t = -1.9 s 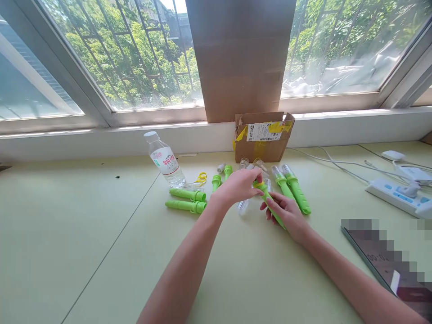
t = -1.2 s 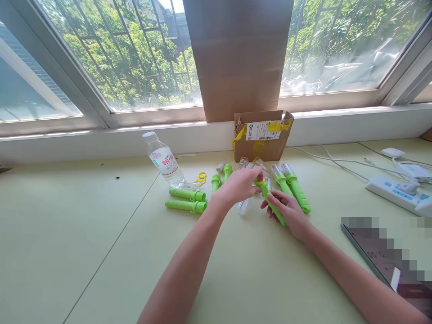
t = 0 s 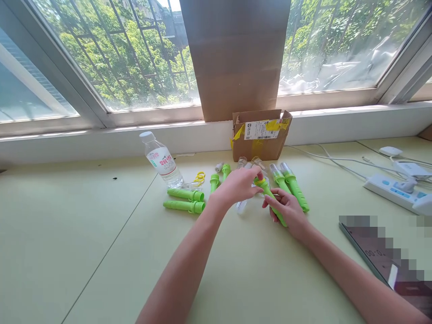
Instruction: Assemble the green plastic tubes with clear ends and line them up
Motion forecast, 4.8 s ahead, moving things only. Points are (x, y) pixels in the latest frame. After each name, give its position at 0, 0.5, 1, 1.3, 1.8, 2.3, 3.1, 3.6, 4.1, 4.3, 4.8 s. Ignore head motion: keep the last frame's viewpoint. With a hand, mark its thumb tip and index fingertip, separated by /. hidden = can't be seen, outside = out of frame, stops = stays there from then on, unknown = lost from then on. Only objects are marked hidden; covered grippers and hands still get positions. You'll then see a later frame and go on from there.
right hand: (267, 196)/(267, 197) (265, 197)/(263, 199) (269, 195)/(264, 203) (267, 196)/(266, 194) (268, 195)/(262, 201) (267, 196)/(264, 198) (266, 199)/(264, 197) (266, 197)/(261, 204) (265, 200)/(262, 200) stops

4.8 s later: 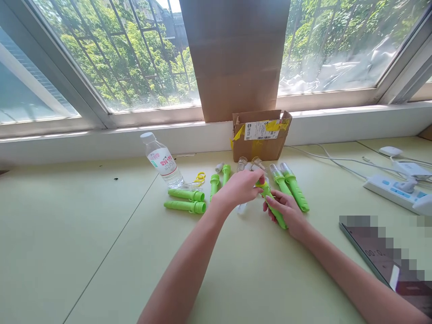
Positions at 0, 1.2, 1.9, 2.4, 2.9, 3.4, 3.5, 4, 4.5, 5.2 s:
green plastic tube: (273, 205) (275, 206) (273, 196) (273, 197) (274, 199) (274, 200) (275, 201) (274, 198) (274, 203) (275, 203)

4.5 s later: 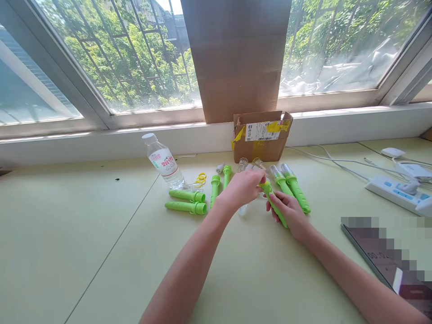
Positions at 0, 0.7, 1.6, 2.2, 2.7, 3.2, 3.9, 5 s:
left hand: (259, 188)/(262, 186) (262, 192)/(265, 186) (264, 186)/(266, 185) (264, 189)/(265, 187) (263, 186)/(270, 177) (259, 182)/(260, 178) (247, 178)/(248, 180) (251, 184)/(253, 178)
right hand: (269, 195)/(269, 205) (271, 194)/(268, 199) (269, 197)/(271, 196) (268, 198)/(270, 195) (273, 193)/(266, 196) stops

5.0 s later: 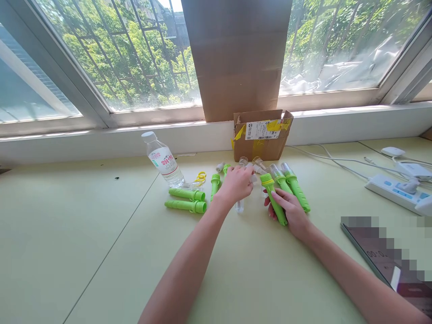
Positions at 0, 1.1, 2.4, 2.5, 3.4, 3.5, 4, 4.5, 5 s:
green plastic tube: (275, 200) (269, 199) (265, 200) (267, 201) (274, 198) (274, 197) (280, 192) stops
yellow plastic ring: (267, 182) (260, 187) (257, 193) (259, 193) (270, 192) (270, 190) (278, 183) stops
white translucent nozzle: hidden hidden (246, 183) (249, 183) (261, 175) (261, 173) (275, 166) stops
left hand: (251, 183)/(252, 177) (239, 189)/(235, 188) (252, 190)/(253, 184) (255, 192)/(254, 184) (270, 180)/(268, 167) (272, 178)/(268, 165) (269, 195)/(269, 190) stops
right hand: (272, 192)/(266, 195) (265, 198)/(263, 204) (260, 207)/(257, 196) (261, 207)/(258, 196) (264, 203)/(272, 208) (265, 201)/(273, 207) (272, 195)/(277, 201) stops

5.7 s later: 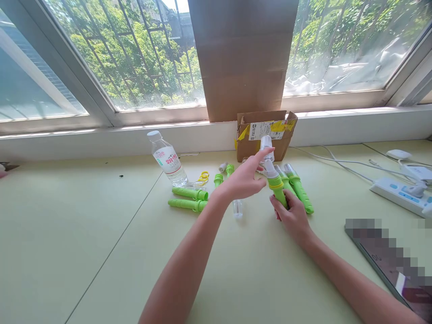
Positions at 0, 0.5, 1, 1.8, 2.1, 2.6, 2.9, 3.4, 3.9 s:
green plastic tube: (279, 193) (282, 193) (273, 202) (271, 204) (269, 202) stops
yellow plastic ring: (276, 185) (272, 190) (268, 194) (264, 199) (262, 196) stops
white translucent nozzle: (270, 169) (274, 166) (259, 182) (252, 190) (250, 187) (246, 186) (248, 185) (249, 184) (247, 187)
clear plastic cap: (267, 148) (274, 163) (256, 177) (248, 187) (246, 184) (242, 183) (244, 182) (245, 180) (243, 184)
left hand: (263, 181)/(276, 150) (273, 205)/(291, 183) (262, 171)/(252, 173) (254, 185)/(234, 184) (251, 183)/(233, 183) (242, 189)/(239, 180) (251, 178)/(244, 177) (250, 180)/(249, 175) (250, 175)/(228, 190)
right hand: (271, 198)/(277, 204) (273, 196)/(279, 203) (266, 205)/(270, 205) (266, 207)/(268, 202) (265, 206)/(264, 197) stops

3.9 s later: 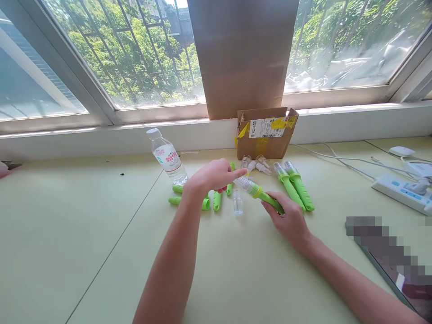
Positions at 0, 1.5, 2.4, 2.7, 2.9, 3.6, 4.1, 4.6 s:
left hand: (249, 172)/(227, 187) (250, 176)/(238, 183) (258, 167)/(243, 181) (257, 171)/(247, 180) (260, 168)/(250, 172) (242, 148)/(238, 168) (243, 146)/(246, 163) (255, 152)/(249, 172)
right hand: (265, 203)/(264, 196) (267, 201)/(264, 195) (265, 202)/(265, 194) (262, 203)/(259, 204) (262, 202)/(260, 199) (257, 204)/(258, 209) (256, 205)/(255, 211) (254, 207)/(269, 216)

